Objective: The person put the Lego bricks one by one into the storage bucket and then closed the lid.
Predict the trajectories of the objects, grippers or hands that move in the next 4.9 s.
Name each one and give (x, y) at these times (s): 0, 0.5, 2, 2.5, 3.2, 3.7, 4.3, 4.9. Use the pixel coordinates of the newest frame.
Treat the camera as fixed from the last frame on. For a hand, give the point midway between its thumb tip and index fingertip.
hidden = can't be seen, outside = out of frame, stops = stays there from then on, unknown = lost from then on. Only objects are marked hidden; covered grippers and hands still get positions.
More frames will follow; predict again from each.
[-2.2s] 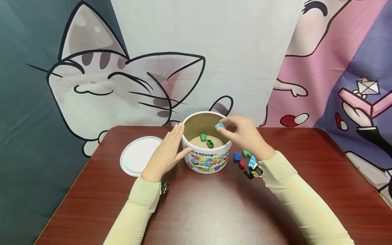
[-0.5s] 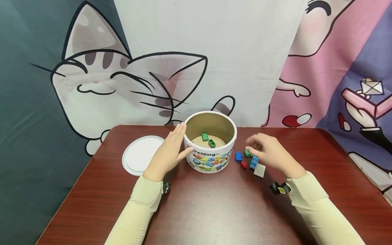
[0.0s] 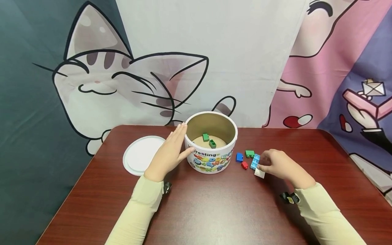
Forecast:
white brick: (260, 173) (260, 170) (252, 154) (247, 139) (229, 123) (208, 129) (197, 145) (197, 145)
right hand: (259, 166) (260, 174) (253, 157) (249, 142) (229, 125) (209, 130) (211, 121) (244, 137)

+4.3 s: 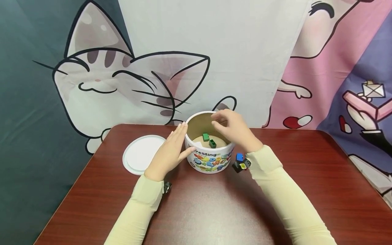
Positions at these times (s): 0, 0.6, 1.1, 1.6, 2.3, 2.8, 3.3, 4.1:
long light blue brick: (255, 162) (255, 162) (255, 162) (255, 161) (255, 159) (252, 149) (251, 141) (241, 124)
right hand: (212, 121) (244, 137) (256, 155) (256, 164) (255, 161) (253, 153) (252, 142) (242, 126)

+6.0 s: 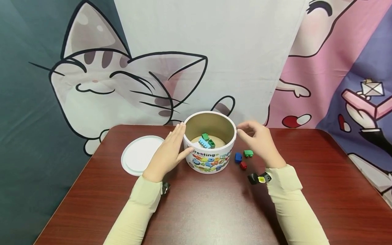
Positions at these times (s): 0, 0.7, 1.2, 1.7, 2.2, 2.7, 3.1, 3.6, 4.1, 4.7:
green brick: (249, 153) (249, 153) (248, 152) (247, 152) (247, 152) (247, 150) (246, 144) (247, 135) (245, 127) (221, 123)
right hand: (237, 129) (245, 147) (245, 153) (246, 154) (246, 154) (246, 151) (246, 145) (246, 135) (245, 128) (220, 122)

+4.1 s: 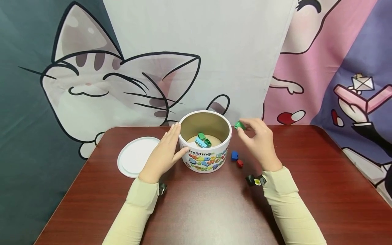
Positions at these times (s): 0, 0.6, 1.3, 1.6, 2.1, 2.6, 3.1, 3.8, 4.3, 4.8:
green brick: (239, 125) (215, 122) (215, 143) hidden hidden hidden hidden hidden hidden hidden
red brick: (240, 163) (240, 163) (240, 163) (240, 163) (240, 163) (240, 163) (240, 163) (241, 163) (241, 158) (238, 152)
right hand: (239, 126) (215, 121) (210, 120) (219, 117) (236, 130) (240, 155) (239, 166) (241, 167) (240, 162) (239, 156)

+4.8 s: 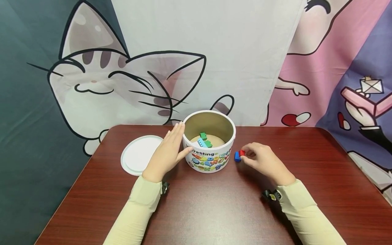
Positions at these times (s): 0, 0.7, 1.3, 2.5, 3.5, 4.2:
red brick: (242, 153) (240, 140) (225, 126) (220, 141) stops
right hand: (242, 157) (240, 144) (224, 130) (238, 124) (240, 151) (238, 158)

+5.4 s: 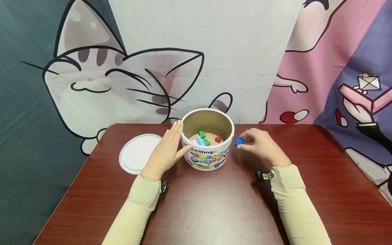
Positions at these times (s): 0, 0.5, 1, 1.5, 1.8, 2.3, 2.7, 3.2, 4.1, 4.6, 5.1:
dark blue brick: (239, 142) (238, 139) (234, 134) (220, 126) (214, 125) (215, 140) stops
round white lid: (141, 154) (141, 154) (141, 154) (141, 154) (141, 154) (141, 154) (141, 154) (141, 154) (141, 154) (145, 154) (151, 158)
right hand: (239, 145) (238, 142) (234, 138) (220, 129) (213, 127) (210, 123) (217, 121) (210, 144) (158, 173) (153, 173) (160, 175)

